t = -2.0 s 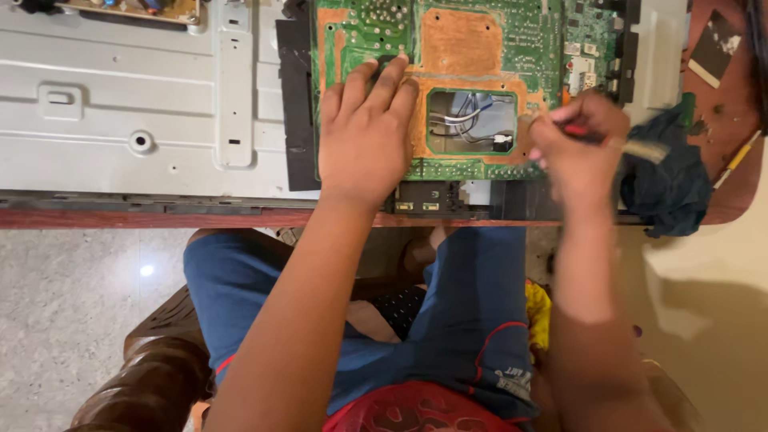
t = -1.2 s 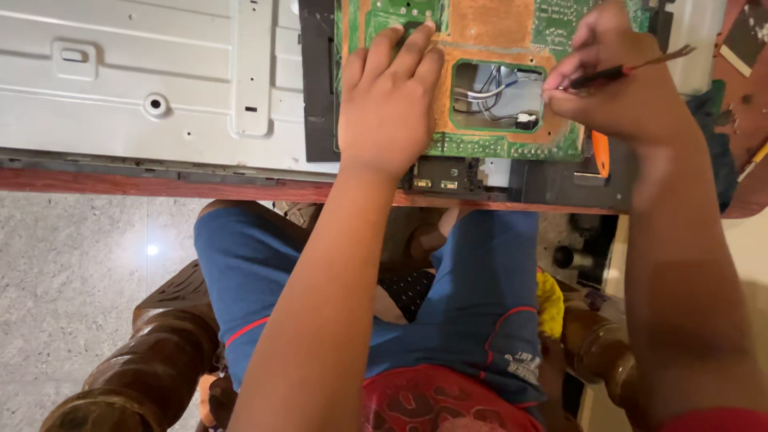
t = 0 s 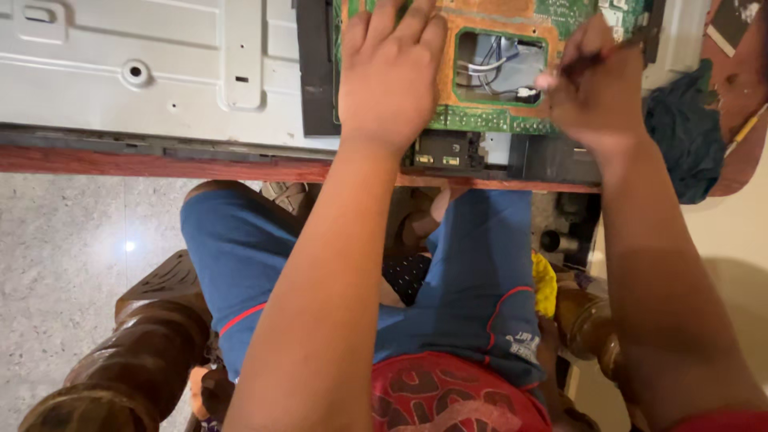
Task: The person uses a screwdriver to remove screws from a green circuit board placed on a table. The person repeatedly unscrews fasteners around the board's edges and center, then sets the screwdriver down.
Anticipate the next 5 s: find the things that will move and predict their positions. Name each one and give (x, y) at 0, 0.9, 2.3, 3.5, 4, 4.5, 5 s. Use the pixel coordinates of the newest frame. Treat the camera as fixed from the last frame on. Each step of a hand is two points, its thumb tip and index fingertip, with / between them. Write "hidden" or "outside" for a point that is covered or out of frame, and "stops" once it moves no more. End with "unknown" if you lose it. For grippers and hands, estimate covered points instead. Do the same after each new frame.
red and black handled screwdriver-like tool: (596, 58) (601, 36) (588, 82) (660, 95) (656, 123) (624, 36) (621, 30)
left hand: (419, 57)/(430, 25) (422, 53)/(433, 16) (422, 50)/(437, 13) (568, 113)/(557, 53) (647, 151)/(645, 129) (523, 44)/outside (472, 42)/outside
right hand: (539, 76)/(579, 78) (539, 67)/(560, 67) (539, 96)/(558, 96) (549, 126)/(547, 122) (571, 170)/(579, 151) (592, 53)/(615, 26) (570, 53)/(612, 29)

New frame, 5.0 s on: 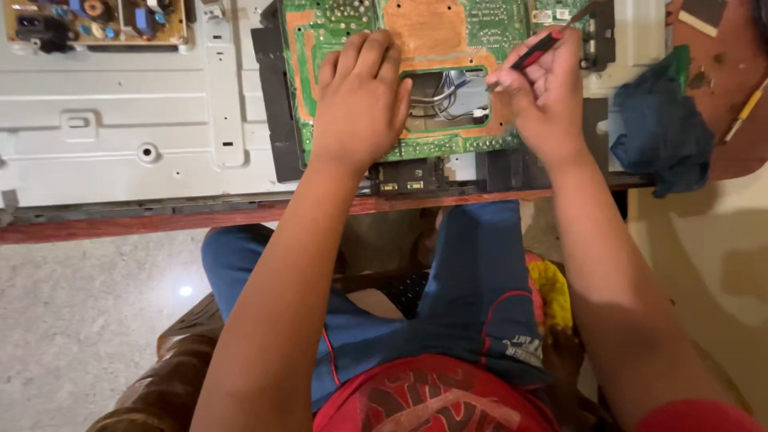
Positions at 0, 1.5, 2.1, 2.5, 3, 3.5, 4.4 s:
red and black handled screwdriver-like tool: (542, 47) (557, 66) (539, 46) (541, 65) (536, 63) (568, 27) (548, 72)
right hand: (503, 75)/(533, 47) (515, 96)/(520, 87) (518, 85)/(512, 81) (511, 94)/(516, 91) (516, 102)/(512, 96) (514, 62)/(529, 54) (515, 107)/(511, 98)

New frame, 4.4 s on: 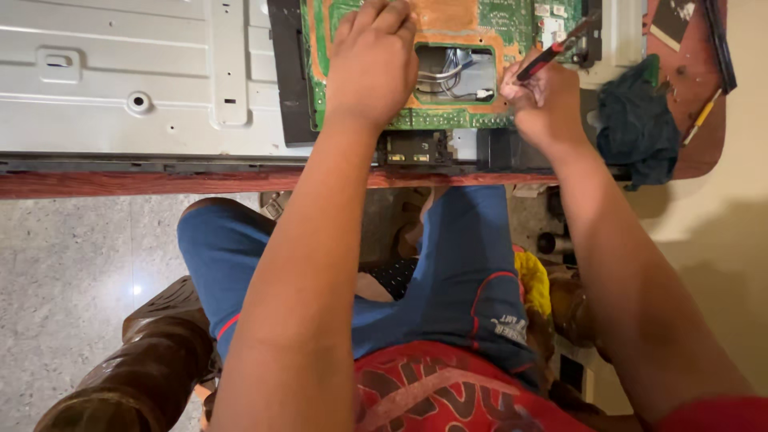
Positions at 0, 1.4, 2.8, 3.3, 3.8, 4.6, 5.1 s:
red and black handled screwdriver-like tool: (545, 58) (544, 60) (551, 50) (539, 23) (547, 28) (545, 45) (544, 19)
left hand: (406, 45)/(410, 18) (408, 39)/(414, 17) (411, 40)/(417, 16) (411, 41)/(418, 23) (413, 38)/(420, 21) (404, 33)/(409, 26) (409, 41)/(408, 35)
right hand: (511, 91)/(508, 81) (512, 83)/(511, 79) (514, 81)/(517, 79) (511, 69)/(513, 62) (517, 76)/(517, 73) (515, 82)/(515, 78) (509, 64)/(513, 60)

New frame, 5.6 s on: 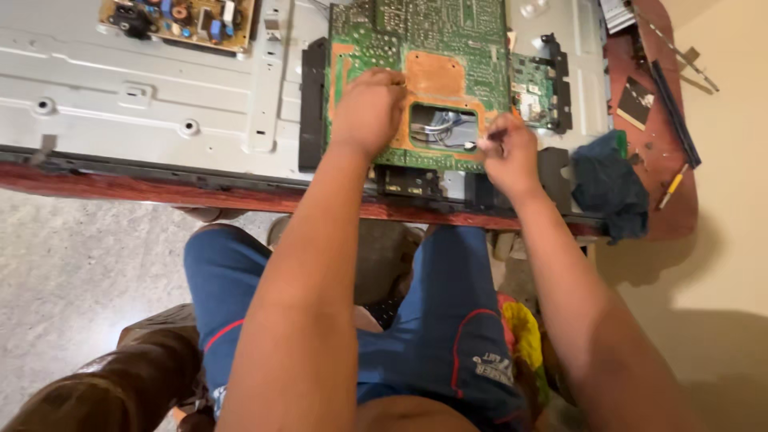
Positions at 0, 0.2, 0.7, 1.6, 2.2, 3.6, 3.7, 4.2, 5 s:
red and black handled screwdriver-like tool: (504, 132) (505, 129) (495, 108) (497, 126) (570, 134) (547, 94) (545, 96) (523, 96) (511, 101)
left hand: (397, 97)/(404, 91) (396, 97)/(403, 90) (397, 95)/(402, 88) (405, 96)/(409, 91) (404, 94)/(408, 89) (412, 109)/(407, 88) (419, 112)/(407, 79) (419, 114)/(406, 68) (410, 110)/(405, 66)
right hand: (483, 139)/(488, 138) (484, 144)/(488, 142) (479, 129)/(481, 128) (483, 134)/(487, 129) (513, 144)/(521, 140) (551, 71)/(525, 109) (551, 73)/(527, 115) (504, 75)/(507, 116) (493, 89)/(500, 120)

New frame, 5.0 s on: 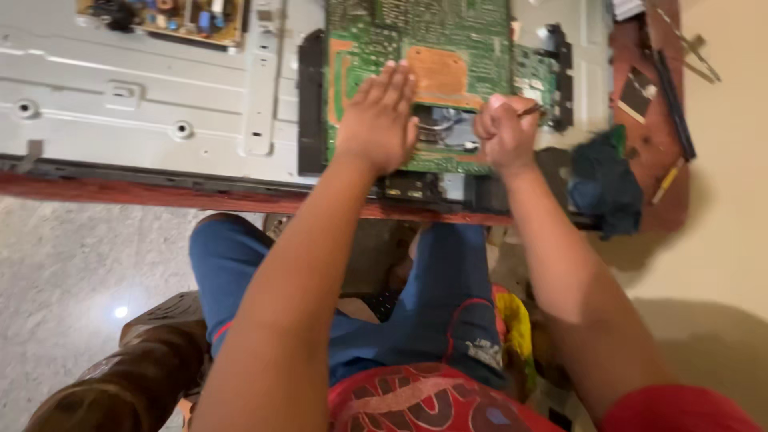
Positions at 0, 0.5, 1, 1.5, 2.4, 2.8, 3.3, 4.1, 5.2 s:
red and black handled screwdriver-like tool: (517, 114) (515, 130) (511, 134) (523, 132) (522, 81) (511, 67) (508, 75) (506, 115) (537, 82)
right hand: (499, 102)/(506, 132) (497, 119)/(509, 145) (497, 124)/(507, 149) (511, 113)/(521, 139) (511, 69)/(517, 87) (508, 51)/(507, 89) (501, 60)/(503, 95) (492, 113)/(501, 133) (555, 59)/(528, 108)

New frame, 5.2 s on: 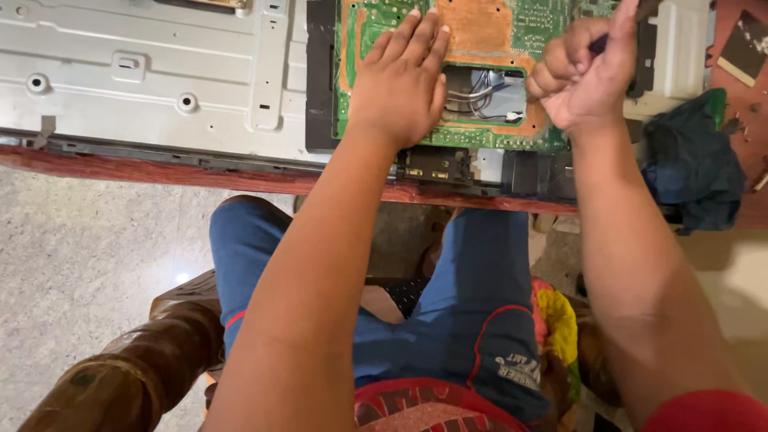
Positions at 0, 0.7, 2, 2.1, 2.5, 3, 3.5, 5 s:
red and black handled screwdriver-like tool: (604, 42) (594, 45) (581, 80) (576, 88) (582, 61) (575, 52) (574, 69) (653, 87)
right hand: (634, 8)/(587, 77) (568, 51)/(573, 84) (571, 52)/(565, 103) (566, 55)/(561, 106) (566, 37)/(558, 85) (562, 25)/(560, 74) (550, 45)/(553, 92) (694, 49)/(631, 108)

